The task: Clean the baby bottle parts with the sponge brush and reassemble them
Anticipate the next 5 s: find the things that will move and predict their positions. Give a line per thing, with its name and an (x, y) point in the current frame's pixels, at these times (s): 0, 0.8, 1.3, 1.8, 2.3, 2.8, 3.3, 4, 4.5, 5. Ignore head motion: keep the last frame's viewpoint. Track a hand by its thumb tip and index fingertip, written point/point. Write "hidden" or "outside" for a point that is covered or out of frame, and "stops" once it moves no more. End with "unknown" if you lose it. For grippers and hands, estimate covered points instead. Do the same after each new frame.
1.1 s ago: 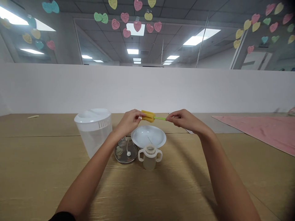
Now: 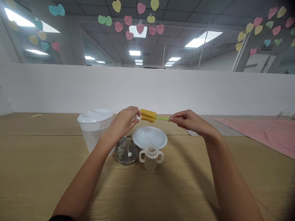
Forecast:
yellow sponge brush with green handle: (153, 117) (157, 113) (157, 114) (157, 114) (156, 115) (157, 114) (157, 115) (158, 114) (158, 114) (151, 118)
white bottle collar ring: (137, 117) (124, 139) (119, 149) (119, 149) (120, 150) (120, 151) (122, 152) hidden hidden (122, 151)
baby bottle with two handles: (151, 160) (151, 160) (151, 160) (151, 160) (151, 160) (151, 160) (151, 160) (151, 160) (152, 159) (138, 123)
left hand: (139, 119)/(140, 118) (123, 143)/(122, 139) (120, 151)/(123, 146) (120, 152)/(122, 147) (120, 152)/(123, 146) (121, 153)/(123, 146) (120, 154)/(124, 148) (151, 138)/(149, 140) (155, 162)/(159, 150) (145, 127)/(141, 117)
right hand: (170, 121)/(171, 124) (175, 117)/(175, 120) (174, 118)/(174, 121) (174, 118)/(174, 122) (173, 118)/(173, 122) (173, 119)/(173, 122) (174, 119)/(174, 123) (174, 118)/(175, 122) (173, 118)/(174, 121) (173, 121)/(173, 125)

